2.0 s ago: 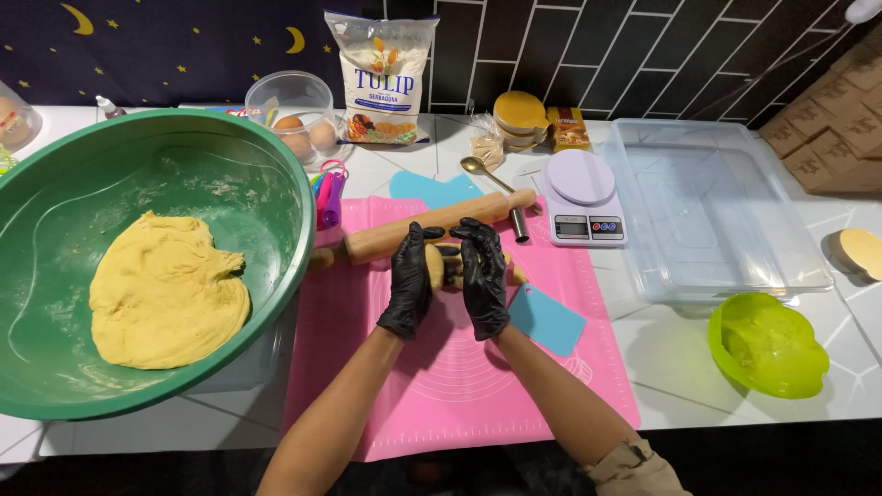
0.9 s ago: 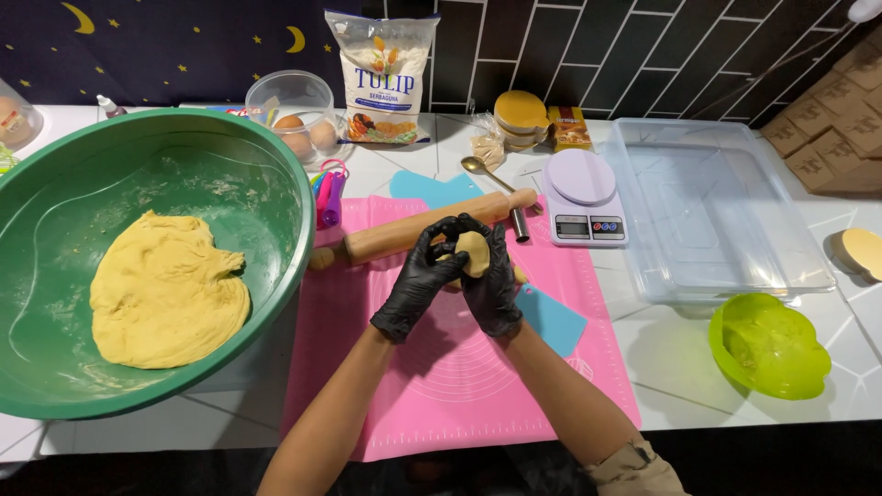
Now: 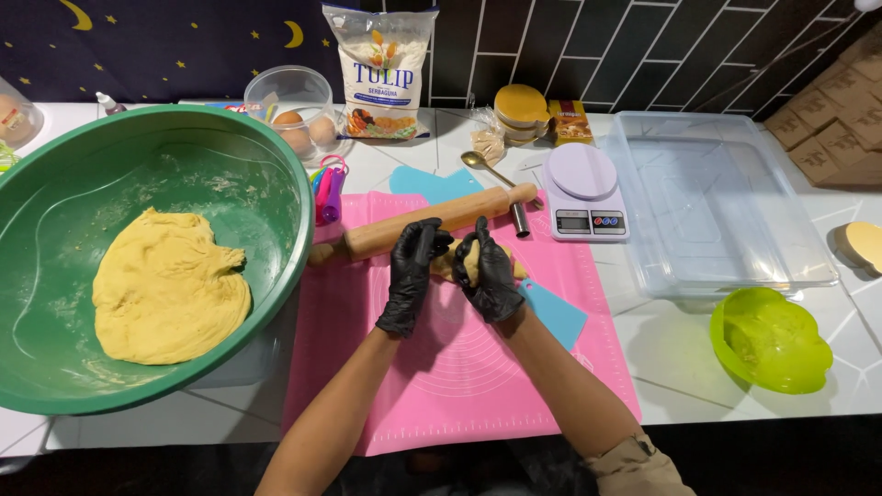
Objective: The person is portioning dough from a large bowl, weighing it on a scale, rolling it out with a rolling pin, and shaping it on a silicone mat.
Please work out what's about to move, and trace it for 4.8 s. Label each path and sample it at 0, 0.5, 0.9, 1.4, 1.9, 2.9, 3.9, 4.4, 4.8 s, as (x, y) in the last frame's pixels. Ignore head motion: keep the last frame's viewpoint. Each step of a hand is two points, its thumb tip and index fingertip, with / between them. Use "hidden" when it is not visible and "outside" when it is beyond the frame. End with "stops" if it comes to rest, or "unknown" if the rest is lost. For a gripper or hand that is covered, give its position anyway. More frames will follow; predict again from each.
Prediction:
small round piece of dough: (471, 260) (429, 264) (431, 263) (454, 251) (454, 255) (439, 239) (429, 239) (431, 234) (437, 237)
round gold cardboard base: (521, 102) (521, 102) (521, 102) (521, 102) (521, 102) (521, 102) (535, 99) (490, 174) (452, 343)
left hand: (431, 228)/(435, 216) (404, 217)/(448, 220) (399, 215)/(442, 208) (440, 228)/(443, 226) (450, 233)/(449, 225) (426, 223)/(428, 213) (415, 224)/(416, 212) (424, 225)/(424, 212) (433, 229)/(431, 216)
right hand: (478, 225)/(461, 250) (409, 266)/(423, 213) (435, 286)/(441, 218) (449, 274)/(451, 234) (436, 283)/(441, 237) (541, 113)/(548, 118) (554, 97)/(562, 111) (515, 152)/(513, 136) (446, 304)/(442, 300)

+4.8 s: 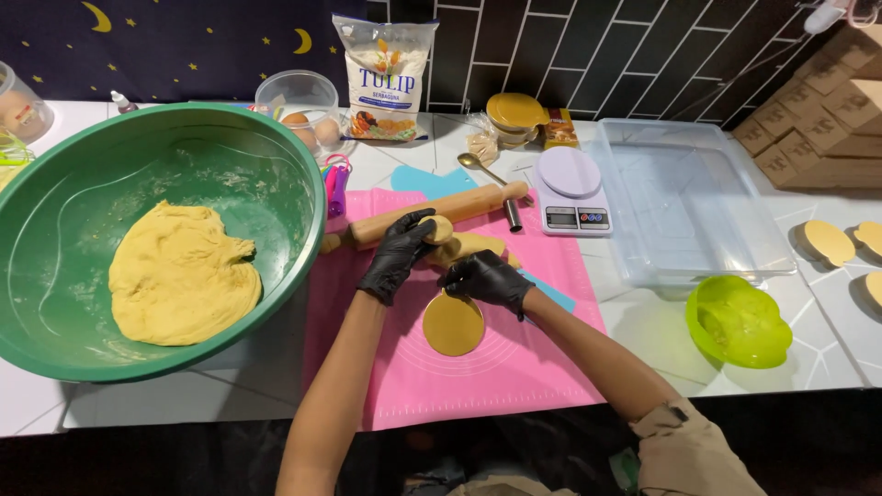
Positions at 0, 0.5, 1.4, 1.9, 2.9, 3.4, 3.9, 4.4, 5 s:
small round piece of dough: (437, 229) (440, 273) (451, 323) stops
left hand: (434, 221)/(431, 209) (444, 266)/(443, 253) (449, 360)/(426, 311) (456, 358)/(425, 309) (464, 353)/(430, 309) (461, 354)/(428, 309) (460, 359)/(429, 309) (450, 364)/(426, 308) (447, 364)/(426, 306)
right hand: (446, 290)/(442, 286) (454, 278)/(450, 264) (464, 319)/(461, 312) (454, 361)/(452, 314) (447, 373)/(446, 329) (455, 366)/(451, 332) (456, 350)/(450, 318) (445, 352)/(440, 312) (442, 360)/(436, 324)

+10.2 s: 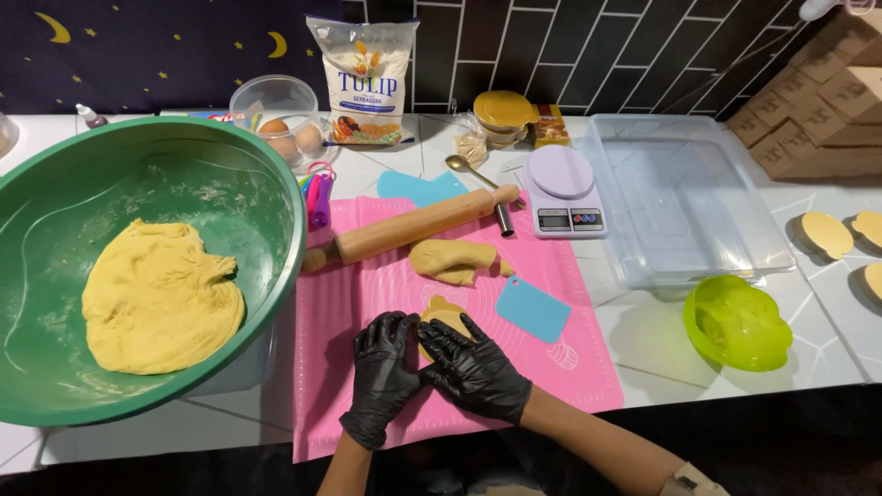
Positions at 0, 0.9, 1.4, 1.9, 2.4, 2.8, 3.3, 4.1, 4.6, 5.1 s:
right hand: (424, 370)/(424, 328) (458, 376)/(446, 339) (447, 359)/(437, 325) (436, 365)/(423, 327) (432, 369)/(421, 333) (437, 394)/(429, 355) (449, 387)/(440, 352) (434, 373)/(427, 337) (441, 369)/(432, 333) (445, 366)/(435, 327)

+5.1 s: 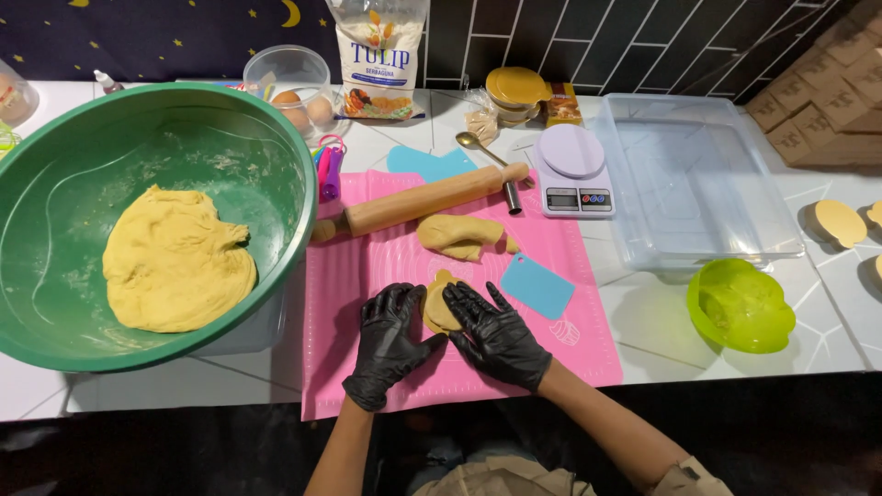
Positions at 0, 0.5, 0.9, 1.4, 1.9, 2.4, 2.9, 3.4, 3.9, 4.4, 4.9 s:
right hand: (450, 335)/(442, 297) (445, 343)/(436, 311) (450, 332)/(439, 301) (439, 338)/(427, 305) (446, 351)/(437, 320) (455, 329)/(445, 296) (441, 325)/(432, 289) (433, 330)/(421, 294) (456, 321)/(442, 292) (453, 342)/(442, 309) (450, 341)/(444, 311)

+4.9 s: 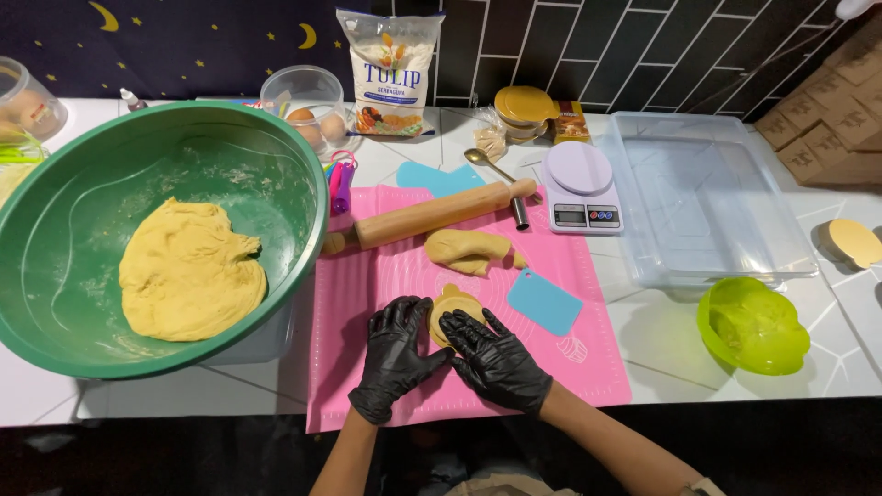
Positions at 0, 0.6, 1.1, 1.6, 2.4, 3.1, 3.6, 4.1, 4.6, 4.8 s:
small metal tube cutter: (520, 214) (520, 214) (520, 214) (520, 214) (520, 214) (520, 214) (520, 214) (531, 207) (469, 299) (462, 307)
right hand: (455, 358)/(449, 327) (456, 345)/(449, 314) (447, 350)/(436, 313) (447, 369)/(441, 336) (451, 345)/(444, 314) (445, 357)/(437, 327) (529, 197)/(535, 206) (520, 218)/(526, 194) (466, 304)/(469, 292) (464, 311)/(455, 283)

